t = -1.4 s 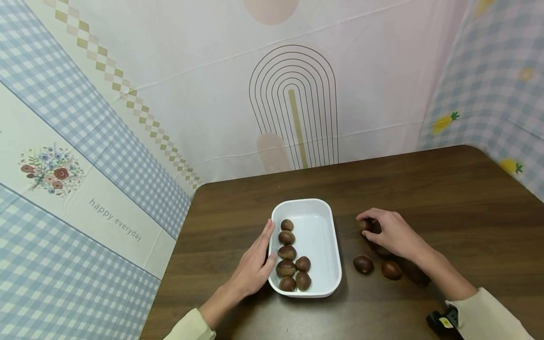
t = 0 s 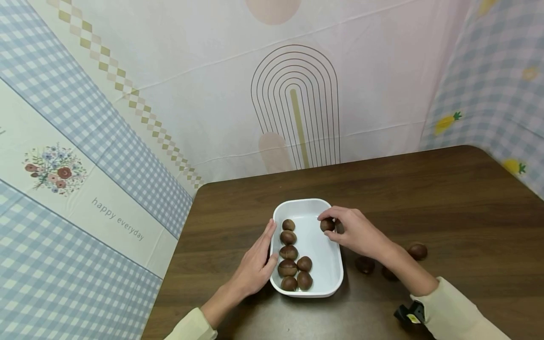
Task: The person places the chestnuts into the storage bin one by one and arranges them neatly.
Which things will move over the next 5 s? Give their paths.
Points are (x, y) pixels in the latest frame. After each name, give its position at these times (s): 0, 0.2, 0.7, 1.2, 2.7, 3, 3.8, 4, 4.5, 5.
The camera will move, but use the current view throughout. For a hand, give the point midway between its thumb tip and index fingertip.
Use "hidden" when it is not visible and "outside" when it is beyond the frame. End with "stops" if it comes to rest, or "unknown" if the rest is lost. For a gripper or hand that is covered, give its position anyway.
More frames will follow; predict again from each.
white plastic storage bin: (307, 247) (307, 247) (307, 247) (307, 247) (307, 247) (307, 247) (307, 247) (310, 245) (313, 242) (316, 239)
brown chestnut: (327, 225) (322, 228) (312, 236) (306, 242) (316, 245) stops
right hand: (324, 227) (319, 230) (309, 239) (304, 244) (300, 235) (320, 219) (365, 248) (363, 257) (359, 266) (361, 265)

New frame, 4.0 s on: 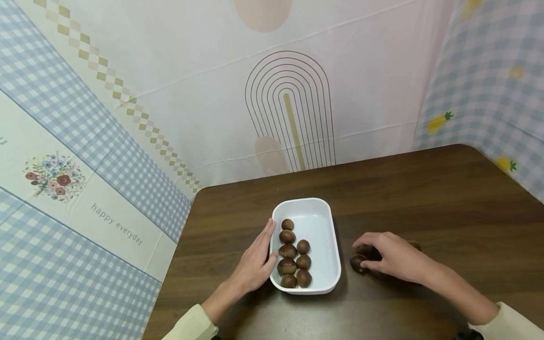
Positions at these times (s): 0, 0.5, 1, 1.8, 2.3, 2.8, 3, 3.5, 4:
brown chestnut: (360, 263) (360, 262) (360, 262) (368, 237) (342, 213) (315, 216) (309, 220) (306, 225) (307, 227)
right hand: (357, 256) (354, 265) (355, 264) (365, 239) (339, 215) (313, 217) (307, 221) (304, 225) (303, 228)

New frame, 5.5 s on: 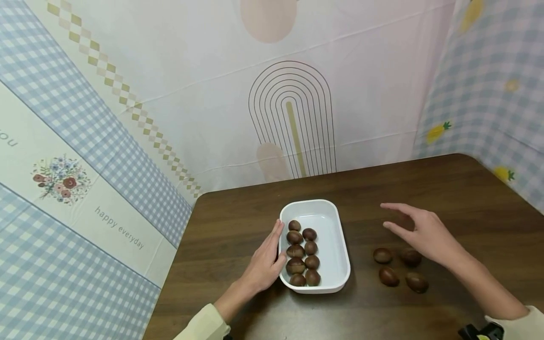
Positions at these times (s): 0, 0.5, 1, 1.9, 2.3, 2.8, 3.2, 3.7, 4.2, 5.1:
brown chestnut: (410, 258) (410, 258) (408, 256) (409, 256) (410, 243) (399, 216) (365, 206) (330, 205) (312, 209) (306, 222)
right hand: (385, 215) (399, 243) (404, 254) (407, 257) (408, 243) (397, 217) (364, 206) (329, 205) (311, 210) (306, 218)

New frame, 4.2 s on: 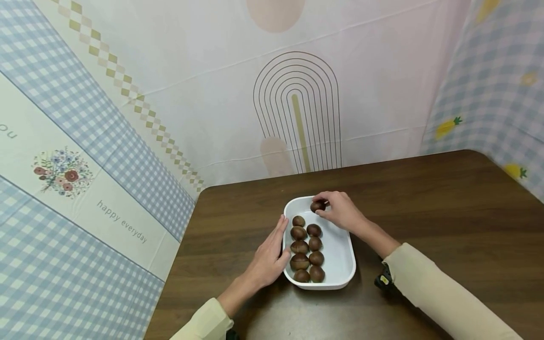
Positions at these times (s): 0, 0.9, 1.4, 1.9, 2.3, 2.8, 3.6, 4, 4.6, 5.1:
brown chestnut: (318, 206) (311, 219) stops
right hand: (316, 206) (311, 214) (310, 210) (326, 190) (350, 182) (373, 198) (382, 245) (384, 249) (386, 251) (386, 243)

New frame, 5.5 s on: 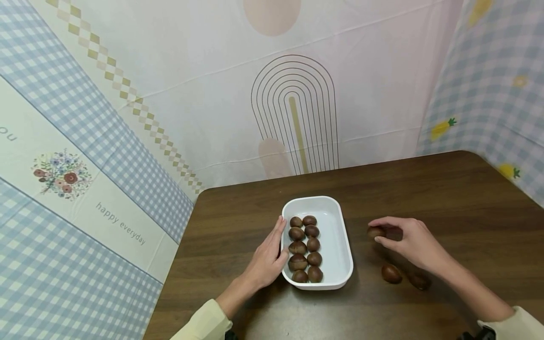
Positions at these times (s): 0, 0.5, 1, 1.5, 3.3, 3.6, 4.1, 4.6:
brown chestnut: (377, 232) (351, 229) (334, 238) (328, 252) (335, 276) stops
right hand: (372, 233) (349, 229) (332, 239) (326, 254) (345, 228) (368, 225) (392, 242) (404, 266)

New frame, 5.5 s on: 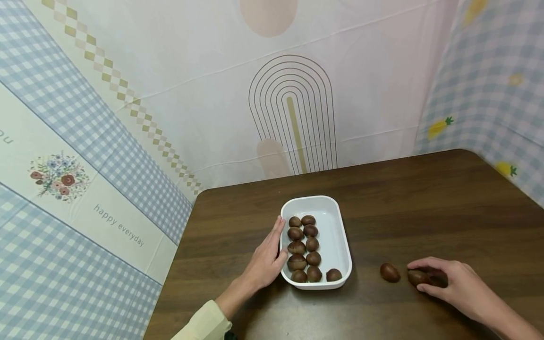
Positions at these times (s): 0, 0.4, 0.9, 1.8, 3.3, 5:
brown chestnut: (417, 278) (417, 276) (406, 256) (364, 234) (328, 251) (329, 260)
right hand: (413, 278) (413, 276) (403, 256) (360, 235) (325, 254) (356, 210)

